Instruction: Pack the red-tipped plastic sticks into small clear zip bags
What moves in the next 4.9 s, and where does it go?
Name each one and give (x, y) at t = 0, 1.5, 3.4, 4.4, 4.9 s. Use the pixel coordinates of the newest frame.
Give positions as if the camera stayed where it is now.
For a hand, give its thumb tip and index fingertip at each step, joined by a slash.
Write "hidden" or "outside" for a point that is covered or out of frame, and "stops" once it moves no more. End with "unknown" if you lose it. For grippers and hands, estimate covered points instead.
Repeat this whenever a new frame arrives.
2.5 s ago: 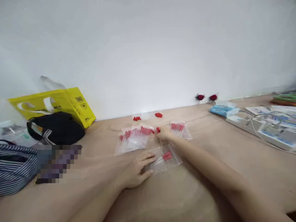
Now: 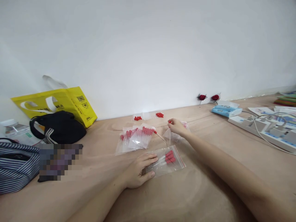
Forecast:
red-tipped plastic stick: (169, 126) (175, 157) hidden hidden hidden
red-tipped plastic stick: (159, 135) (159, 135) (173, 131) (179, 145) (169, 152)
right hand: (172, 124)/(170, 122) (182, 155)/(176, 153) (176, 136)/(173, 130) (183, 138)/(185, 137) (173, 151)/(170, 152)

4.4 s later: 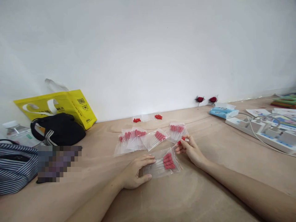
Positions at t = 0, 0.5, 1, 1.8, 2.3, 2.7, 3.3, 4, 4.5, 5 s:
clear zip bag of red-tipped sticks: (163, 163) (162, 162) (163, 163) (162, 162) (168, 162) (162, 148) (156, 143) stops
clear zip bag of red-tipped sticks: (155, 140) (155, 140) (155, 140) (155, 140) (178, 131) (181, 134) (185, 134) stops
red-tipped plastic stick: (176, 146) (166, 153) (164, 155) hidden hidden hidden hidden hidden hidden hidden
right hand: (180, 139)/(183, 139) (171, 151)/(168, 153) (168, 150)/(170, 153) (160, 133)/(164, 137) (180, 122)/(182, 124) (184, 132)/(186, 130) (166, 152)/(163, 148) (167, 146)/(165, 147) (167, 146)/(165, 147) (165, 146)/(164, 148)

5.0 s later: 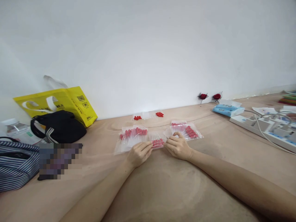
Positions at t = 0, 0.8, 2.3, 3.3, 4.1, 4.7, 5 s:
clear zip bag of red-tipped sticks: (157, 141) (157, 141) (156, 141) (158, 133) (155, 133) stops
clear zip bag of red-tipped sticks: (188, 132) (188, 132) (188, 132) (186, 133) (160, 151) (159, 149) (159, 147)
left hand: (152, 149)/(155, 147) (158, 147)/(160, 147) (150, 148)/(153, 148) (161, 146)/(161, 136) (158, 164)/(161, 154) (151, 161)/(155, 160) (151, 158)/(154, 159)
right hand: (166, 145)/(165, 147) (165, 145)/(164, 146) (169, 145)/(167, 148) (188, 127)/(193, 132) (164, 157)/(164, 158) (172, 155)/(169, 156) (172, 151)/(170, 154)

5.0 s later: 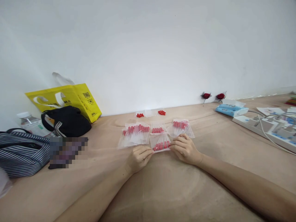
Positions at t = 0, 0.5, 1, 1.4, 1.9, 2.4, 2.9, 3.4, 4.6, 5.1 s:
clear zip bag of red-tipped sticks: (160, 142) (160, 142) (160, 143) (159, 145) (160, 146) (165, 131) (162, 127) stops
clear zip bag of red-tipped sticks: (179, 128) (179, 128) (179, 128) (179, 128) (179, 128) (179, 128) (179, 128) (178, 129) (158, 138) (160, 137)
left hand: (152, 153)/(155, 153) (155, 152)/(156, 153) (154, 153)/(157, 153) (153, 155)/(156, 155) (153, 153)/(155, 154) (152, 154)/(154, 143) (152, 154)/(155, 150) (153, 154)/(155, 152) (153, 145)/(157, 143) (153, 146)/(157, 145)
right hand: (173, 147)/(171, 150) (161, 151)/(158, 152) (166, 149)/(165, 150) (169, 151)/(175, 153) (169, 154)/(166, 144) (179, 133)/(174, 129) (171, 130)/(169, 127) (184, 122)/(186, 126) (169, 141)/(170, 143) (170, 144)/(170, 145)

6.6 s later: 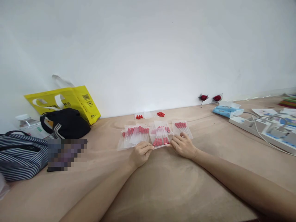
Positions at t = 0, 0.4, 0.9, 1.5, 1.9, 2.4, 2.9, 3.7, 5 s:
clear zip bag of red-tipped sticks: (161, 138) (161, 140) (167, 127) stops
clear zip bag of red-tipped sticks: (182, 129) (182, 129) (182, 129) (182, 129) (185, 129) (172, 123) (161, 142) (160, 141) (160, 140)
left hand: (153, 149)/(155, 150) (152, 148)/(155, 149) (152, 148)/(153, 136) (153, 149)/(156, 142) (153, 149)/(156, 144) (153, 147)/(155, 138) (154, 150)/(159, 146) (153, 150)/(155, 149) (154, 149)/(158, 148)
right hand: (169, 144)/(173, 146) (167, 146)/(165, 141) (176, 128)/(172, 126) (185, 121)/(189, 125) (188, 118)/(190, 122) (184, 121)/(185, 122) (171, 146)/(172, 147) (170, 147)/(169, 148) (164, 147)/(163, 149)

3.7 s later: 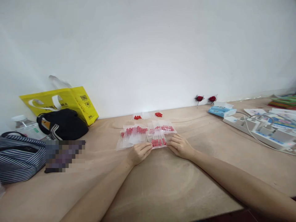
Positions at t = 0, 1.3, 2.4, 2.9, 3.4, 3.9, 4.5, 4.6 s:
clear zip bag of red-tipped sticks: (159, 139) (158, 139) (154, 141) (171, 124) (175, 126) stops
clear zip bag of red-tipped sticks: (134, 135) (134, 135) (134, 135) (134, 135) (135, 131) (139, 133) (158, 144) (159, 148)
left hand: (151, 149)/(154, 148) (153, 148)/(157, 147) (151, 152)/(154, 150) (132, 136)/(129, 130) (136, 133)/(132, 132) (135, 133)/(132, 136) (152, 146)/(155, 142) (152, 148)/(157, 146)
right hand: (168, 145)/(167, 147) (162, 146)/(161, 148) (164, 147)/(161, 144) (182, 131)/(179, 126) (183, 132)/(180, 129) (159, 139)/(160, 135) (162, 143)/(159, 143) (165, 145)/(159, 145)

